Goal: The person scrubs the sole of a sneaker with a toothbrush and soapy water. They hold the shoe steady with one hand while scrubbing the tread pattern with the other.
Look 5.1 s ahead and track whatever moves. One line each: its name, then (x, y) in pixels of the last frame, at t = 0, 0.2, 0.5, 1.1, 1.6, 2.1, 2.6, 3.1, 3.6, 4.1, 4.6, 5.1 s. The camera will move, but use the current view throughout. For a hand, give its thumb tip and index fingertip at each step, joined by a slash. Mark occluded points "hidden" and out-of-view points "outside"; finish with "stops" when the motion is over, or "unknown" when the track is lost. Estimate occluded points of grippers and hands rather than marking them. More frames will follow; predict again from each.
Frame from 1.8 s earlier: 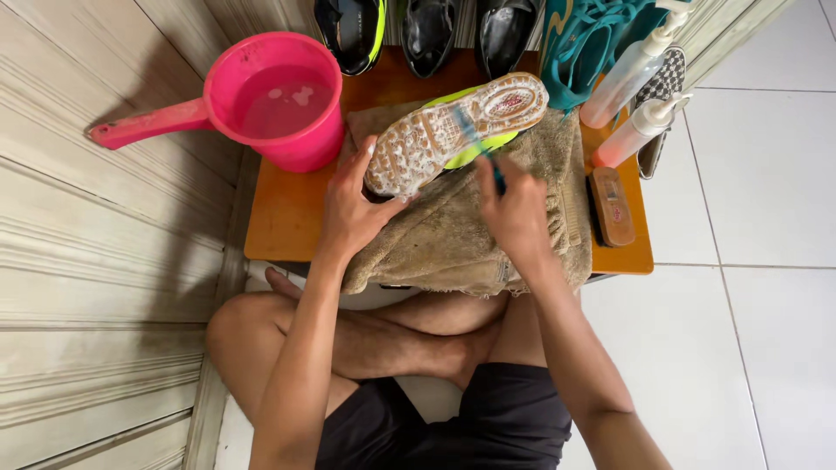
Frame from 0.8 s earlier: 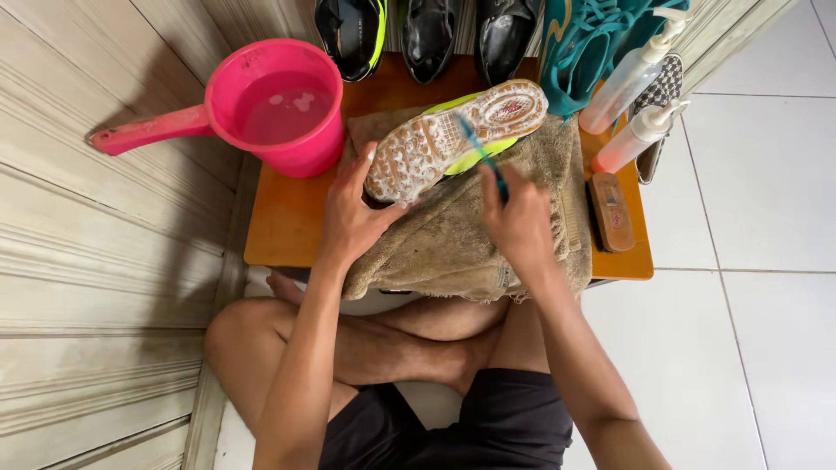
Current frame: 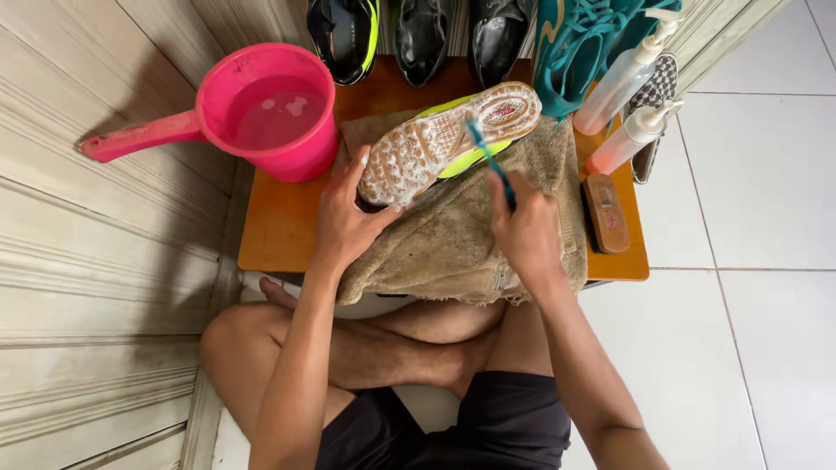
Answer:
teal toothbrush: (492, 162) (503, 158) (514, 130) (527, 125) (541, 127) (550, 130) (558, 152) (530, 156) (532, 162) (513, 163) (468, 177) (446, 213)
right hand: (486, 178)/(489, 201) (500, 172)/(500, 200) (513, 140)/(515, 168) (523, 131)/(520, 161) (541, 135)/(532, 163) (548, 138)/(541, 164) (558, 161)/(542, 190) (531, 166)/(518, 196) (532, 171)/(521, 195) (509, 174)/(508, 193) (464, 197)/(463, 212) (446, 226)/(452, 235)

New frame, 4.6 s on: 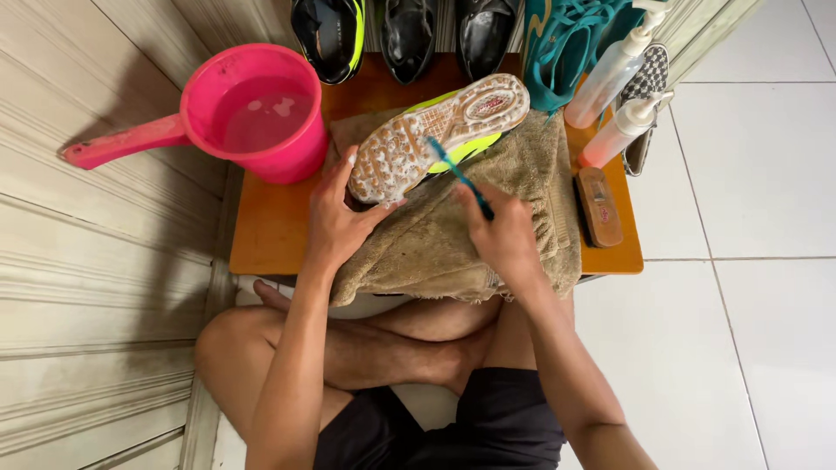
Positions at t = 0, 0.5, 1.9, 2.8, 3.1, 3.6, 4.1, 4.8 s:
teal toothbrush: (460, 175) (439, 212) (375, 189) (388, 172) (415, 210) (405, 186) (404, 150) (444, 189)
left hand: (399, 206)/(357, 144) (404, 208)/(360, 147) (392, 206)/(357, 159) (396, 204)/(358, 146) (403, 204)/(357, 143) (405, 204)/(360, 144) (397, 203)/(358, 146) (417, 204)/(376, 132)
right hand: (456, 195)/(456, 210) (439, 224)/(445, 234) (391, 202)/(383, 191) (404, 194)/(399, 179) (432, 229)/(423, 213) (420, 211)/(412, 188) (418, 176)/(412, 154) (459, 212)/(448, 193)

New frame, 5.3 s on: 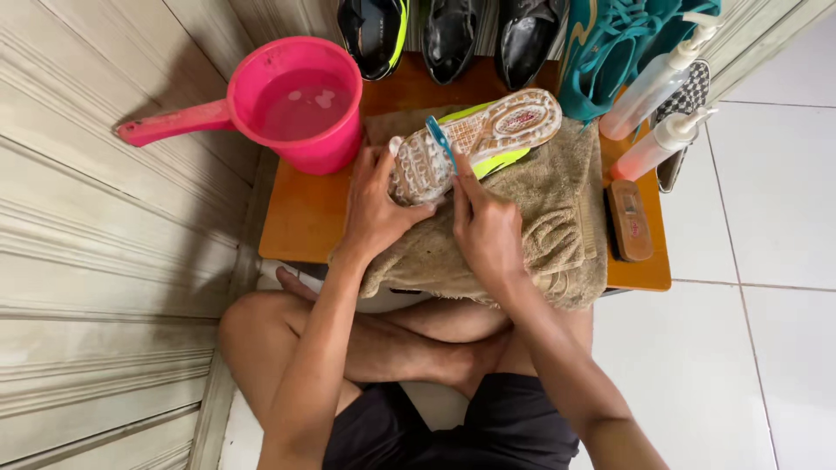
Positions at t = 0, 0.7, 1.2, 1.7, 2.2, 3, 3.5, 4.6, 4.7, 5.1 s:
teal toothbrush: (451, 154) (472, 175) (476, 166) (493, 155) (553, 128) (566, 137) (571, 172) (534, 158) (533, 158) (528, 151)
right hand: (462, 182)/(457, 156) (478, 206)/(473, 179) (484, 190)/(477, 168) (499, 182)/(489, 161) (561, 151)/(557, 126) (571, 159)/(568, 138) (575, 196)/(571, 174) (540, 183)/(534, 157) (538, 180)/(534, 155) (534, 179)/(533, 153)

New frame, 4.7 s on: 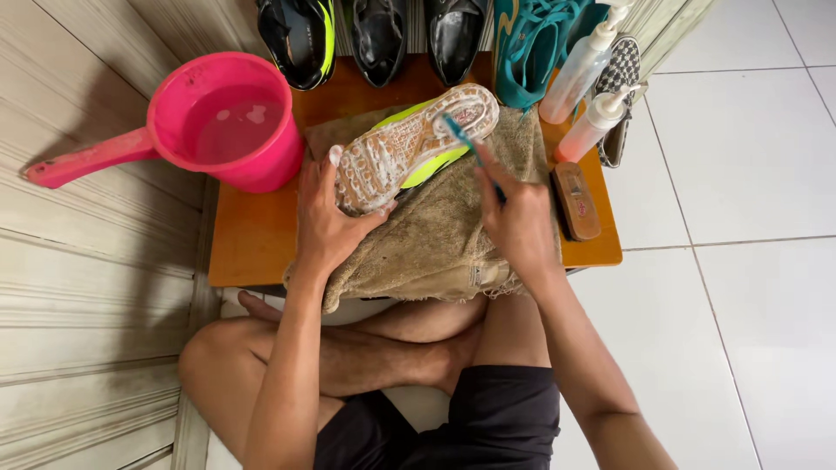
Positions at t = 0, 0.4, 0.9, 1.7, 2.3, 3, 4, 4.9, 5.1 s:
teal toothbrush: (474, 153) (468, 146) (434, 179) (484, 162) (510, 143) (442, 191) (422, 169) stops
left hand: (395, 208)/(337, 142) (393, 207)/(336, 142) (393, 209)/(336, 143) (393, 208)/(340, 144) (393, 208)/(339, 145) (395, 207)/(336, 151) (373, 246)/(312, 227) (330, 249)/(326, 258) (316, 240)/(310, 227)
right hand: (481, 174)/(475, 149) (478, 173)/(473, 147) (445, 205)/(436, 183) (491, 189)/(490, 159) (517, 162)/(515, 138) (454, 216)/(450, 189) (435, 192)/(426, 173) stops

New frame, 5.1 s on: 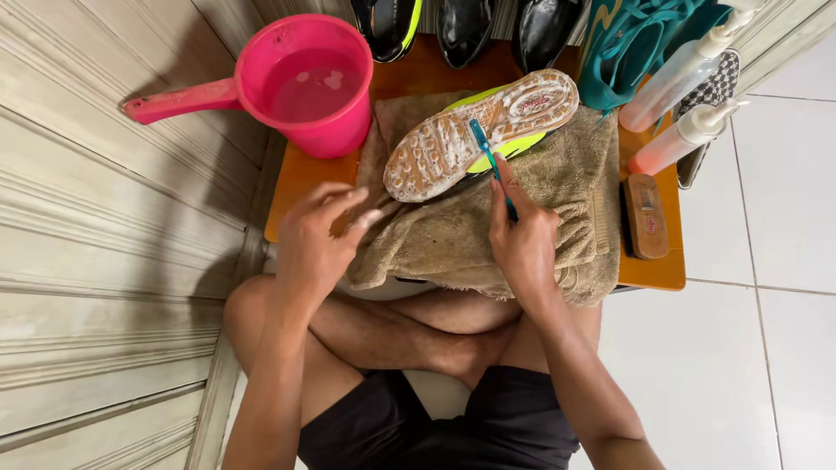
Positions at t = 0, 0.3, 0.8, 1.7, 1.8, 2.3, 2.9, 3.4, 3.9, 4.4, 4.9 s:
teal toothbrush: (492, 162) (491, 161) (461, 150) (444, 155) (435, 166) (443, 125) (351, 77) (345, 68) (432, 163) (440, 177) (453, 177)
left hand: (375, 210)/(370, 197) (427, 209)/(385, 158) (420, 211)/(393, 159) (416, 209)/(390, 165) (417, 209)/(390, 166) (390, 179)/(370, 159) (373, 171)/(365, 166) (376, 183)/(374, 163) (414, 207)/(390, 174) stops
right hand: (500, 188)/(494, 167) (501, 185)/(493, 168) (472, 173)/(466, 153) (454, 180)/(449, 161) (446, 188)/(440, 171) (449, 142)/(457, 134) (347, 81)/(353, 72) (352, 77)/(367, 81) (441, 175)/(437, 161) (455, 190)/(449, 175) (472, 192)/(461, 173)

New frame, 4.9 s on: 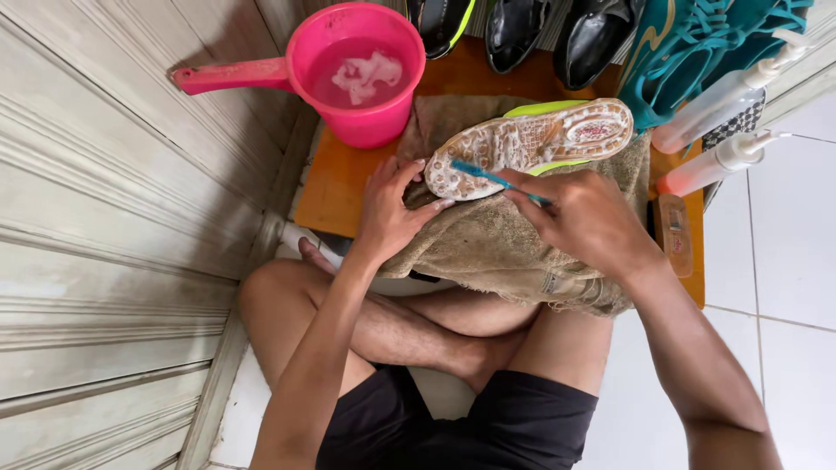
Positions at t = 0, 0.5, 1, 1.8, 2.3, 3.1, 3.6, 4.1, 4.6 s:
teal toothbrush: (496, 180) (493, 187) (487, 165) (490, 162) (514, 218) (499, 148) (507, 222) (526, 168) (526, 186)
left hand: (449, 204)/(427, 166) (449, 205)/(425, 164) (448, 207)/(426, 167) (450, 205)/(436, 148) (450, 205)/(437, 148) (468, 206)/(446, 140) (479, 200)/(452, 124) stops
right hand: (515, 196)/(504, 176) (509, 198)/(499, 181) (504, 184)/(496, 168) (498, 186)/(499, 166) (520, 241)/(521, 219) (506, 170)/(507, 149) (516, 246)/(513, 219) (534, 191)/(532, 174) (531, 209)/(530, 190)

